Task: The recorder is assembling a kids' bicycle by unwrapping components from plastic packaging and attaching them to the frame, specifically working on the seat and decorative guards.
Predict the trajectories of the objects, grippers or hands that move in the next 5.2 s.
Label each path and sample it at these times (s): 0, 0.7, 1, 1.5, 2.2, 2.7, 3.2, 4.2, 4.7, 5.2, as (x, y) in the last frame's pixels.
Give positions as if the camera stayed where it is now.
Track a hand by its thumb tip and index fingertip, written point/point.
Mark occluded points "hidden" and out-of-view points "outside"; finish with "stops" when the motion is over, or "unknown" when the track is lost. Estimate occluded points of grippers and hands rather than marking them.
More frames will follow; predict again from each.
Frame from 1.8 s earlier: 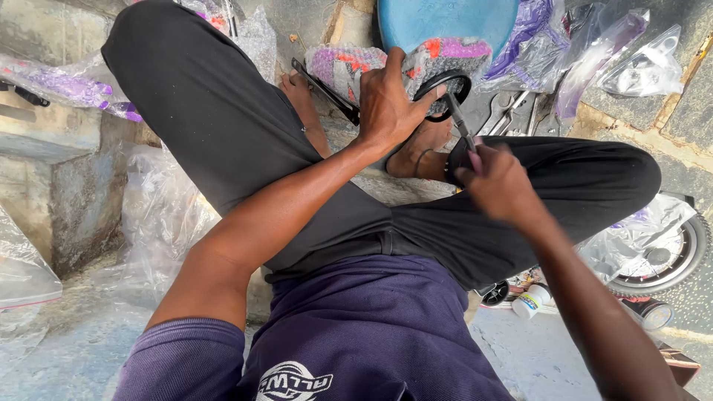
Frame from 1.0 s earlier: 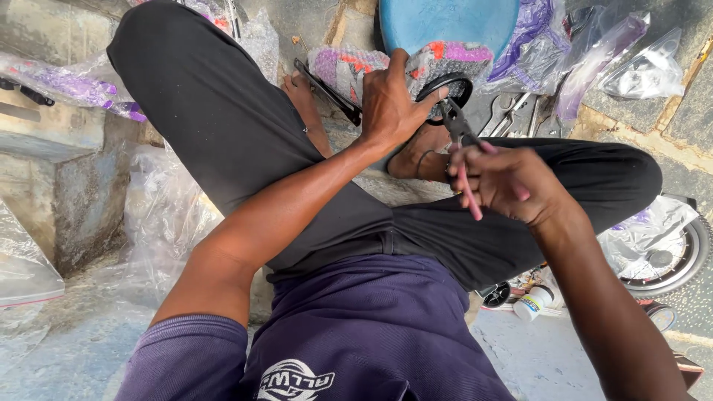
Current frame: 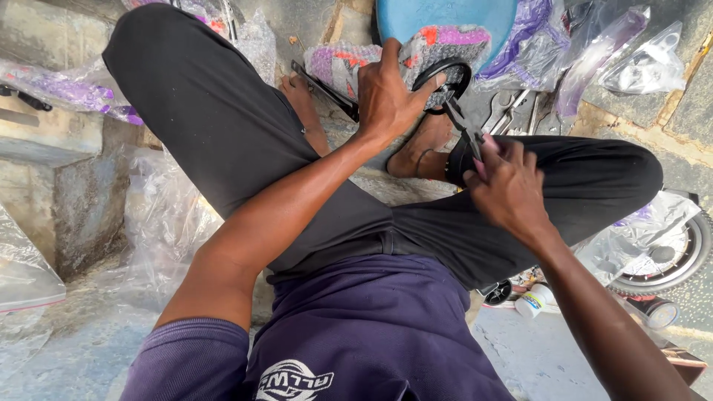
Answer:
pink-handled pliers: (469, 134) (467, 132) (476, 121) (467, 131) (460, 133) (474, 112) (463, 135) (457, 141) (463, 132) (462, 132)
left hand: (441, 76)/(404, 57) (444, 81)/(412, 60) (443, 72)/(407, 57) (443, 79)/(408, 60) (443, 81)/(407, 56) (437, 71)/(400, 52) (435, 74)/(398, 56) (431, 87)/(400, 56) (431, 79)/(397, 60) (433, 81)/(399, 61)
right hand: (466, 175)/(472, 156) (482, 158)/(483, 141) (478, 165)/(489, 135) (470, 165)/(481, 140) (469, 157)/(482, 129) (481, 151)/(492, 120) (463, 154)/(460, 158) (450, 163)/(450, 171) (461, 167)/(475, 140) (459, 164)/(474, 145)

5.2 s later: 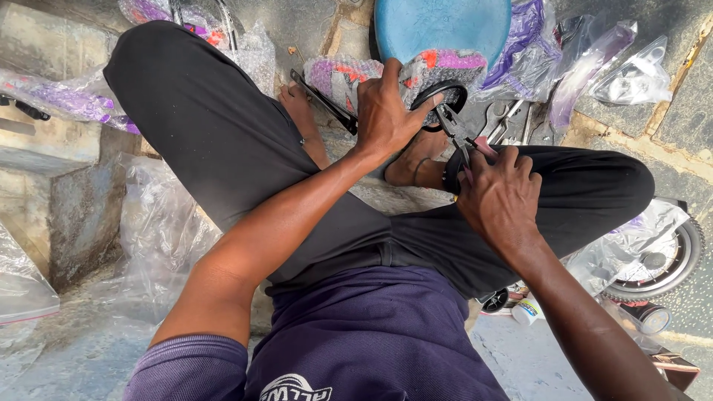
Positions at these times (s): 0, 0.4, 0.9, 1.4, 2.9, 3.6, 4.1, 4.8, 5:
pink-handled pliers: (465, 143) (458, 160) (495, 132) (462, 140) stops
bubble-wrapped carrier seat with black frame: (404, 82) (406, 87) (359, 19) (378, 11) (428, 4) outside outside outside outside
left hand: (439, 97)/(406, 76) (437, 106)/(409, 84) outside outside (442, 58)/(407, 53) outside outside (379, 13)/outside (418, 14)/outside
right hand: (464, 178)/(478, 159) (445, 196)/(442, 193) (496, 149)/(505, 145) (421, 149)/(452, 121) (433, 89)/(425, 97) (447, 101)/(430, 112) (441, 98)/(424, 113) (440, 107)/(443, 120) (497, 100)/(491, 105)

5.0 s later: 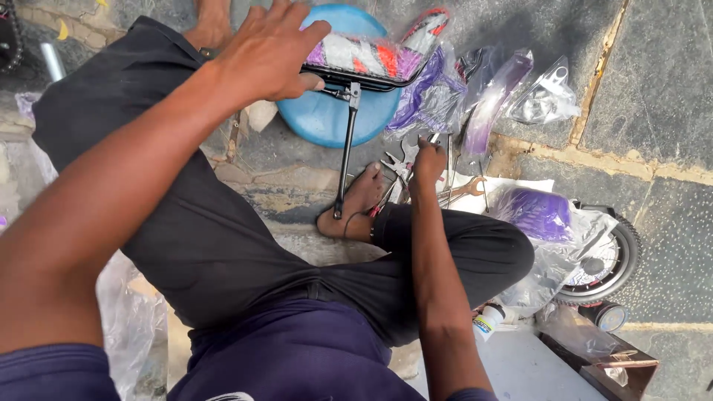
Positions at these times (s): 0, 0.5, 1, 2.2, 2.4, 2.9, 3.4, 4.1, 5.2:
bubble-wrapped carrier seat with black frame: (351, 60) (346, 62) (355, 48) (374, 142) stops
purple plastic guard with two tabs: (426, 95) (426, 95) (547, 124) (428, 329) (429, 346) (443, 342) (441, 342) (426, 332) (418, 330)
clear plastic packaging bag: (432, 100) (432, 100) (556, 107) (438, 305) (453, 324) (451, 316) (468, 320) (456, 321) (430, 335)
left hand: (314, 87)/(326, 22) (332, 91)/(348, 22) (348, 54)/outside (435, 284)/(430, 271) (443, 294)/(438, 286) (430, 297)/(423, 295) (453, 297)/(452, 277) (416, 269)/(426, 257) (379, 289)/(369, 297)
right hand: (423, 139)/(420, 143) (438, 129)/(451, 133) (568, 122)/(566, 117) (490, 303)/(492, 297) (472, 317)/(486, 314) (584, 339)/(575, 340) (523, 294)/(527, 301) (506, 331)/(514, 316) (500, 337)/(499, 340)

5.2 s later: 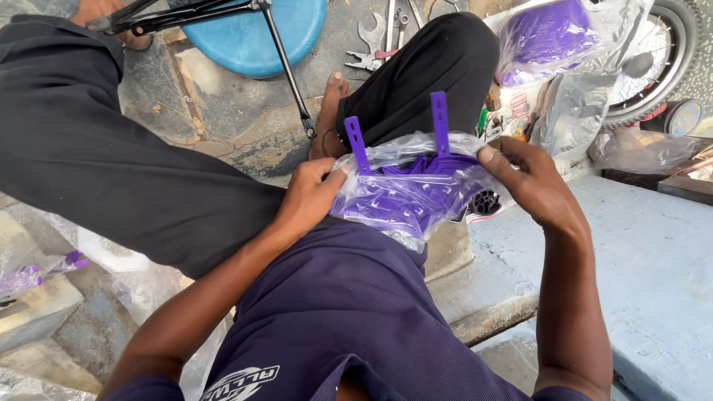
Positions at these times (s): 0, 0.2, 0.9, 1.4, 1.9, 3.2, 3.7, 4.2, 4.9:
purple plastic guard with two tabs: (410, 192) (405, 193) (412, 185) (233, 89) (305, 77) (334, 24) stops
clear plastic packaging bag: (408, 184) (405, 185) (349, 190) (78, 246) (160, 358) (110, 348) (117, 304) outside (227, 126)
left hand: (348, 167)/(346, 181) (353, 191)/(364, 171) (327, 172)/(336, 159) (74, 235)/(62, 219) (164, 368)/(152, 369) outside (119, 330)/(99, 342) outside (138, 153)/(148, 112)
right hand: (481, 150)/(490, 158) (481, 170)/(469, 175) (499, 143)/(499, 103) (289, 153)/(292, 137) (399, 64)/(385, 60) unknown

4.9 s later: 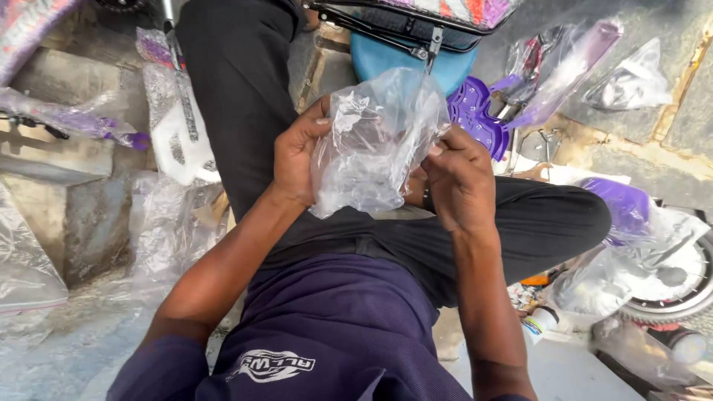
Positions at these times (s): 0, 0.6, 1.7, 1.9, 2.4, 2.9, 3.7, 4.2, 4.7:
clear plastic packaging bag: (377, 143) (420, 120) (185, 194) (149, 235) (170, 218) (183, 209) hidden hidden hidden
small packet of screws: hidden hidden (425, 180) (451, 170) (469, 147) (459, 144) (475, 141) hidden hidden
bunch of plastic and cardboard scraps: (178, 213) (178, 213) (178, 213) (178, 213) (178, 213) (178, 213) (178, 213) (172, 221) (154, 254)
left hand: (323, 125)/(350, 103) (310, 114)/(358, 121) (112, 148)/(102, 146) (136, 278)/(132, 261) (216, 256)/(177, 240) (191, 226)/(190, 213) (234, 193)/(243, 184) (230, 184)/(235, 174) (203, 218)/(203, 208)
right hand: (436, 149)/(418, 128) (412, 149)/(417, 135) (434, 139)/(410, 148) (460, 130)/(443, 138) (473, 115)/(465, 126) (459, 112)/(454, 122) (462, 104)/(464, 110) (527, 87)/(538, 84) (363, 124)/(360, 120)

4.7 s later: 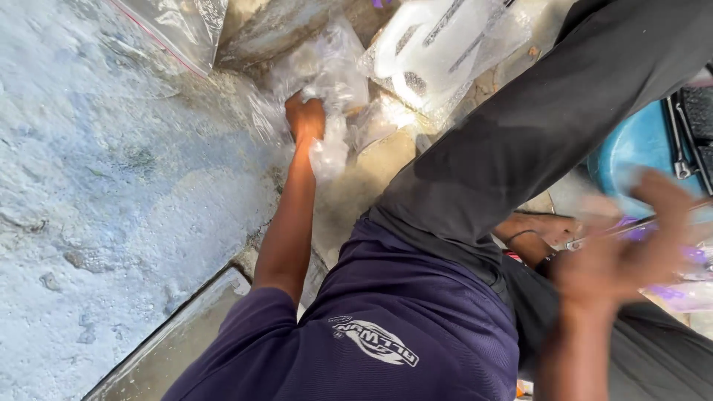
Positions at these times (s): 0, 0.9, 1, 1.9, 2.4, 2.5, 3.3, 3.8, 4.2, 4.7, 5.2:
bunch of plastic and cardboard scraps: (329, 123) (566, 161) (567, 178) (591, 109) (674, 172) (695, 207) (646, 277) outside outside (640, 222) (583, 218)
clear plastic strip: hidden hidden hidden (340, 123) (375, 120) (374, 124) (568, 127) hidden hidden hidden hidden
left hand: (346, 118)/(353, 110) (381, 135)/(349, 110) (372, 144)/(359, 122) (431, 127)/(473, 136) (365, 141)/(366, 130) (362, 137)/(359, 123) (569, 208)/(628, 176) (656, 178)/(703, 149) (634, 249)/(661, 223) (693, 172)/(672, 175) (543, 226)/(548, 124)
right hand: (595, 221)/(592, 214) (640, 179)/(648, 155) (651, 188)/(653, 164) (641, 154)/outside outside outside (614, 249)/(659, 196) outside/(698, 156) outside (663, 203)/(710, 154) (689, 195)/(670, 164)

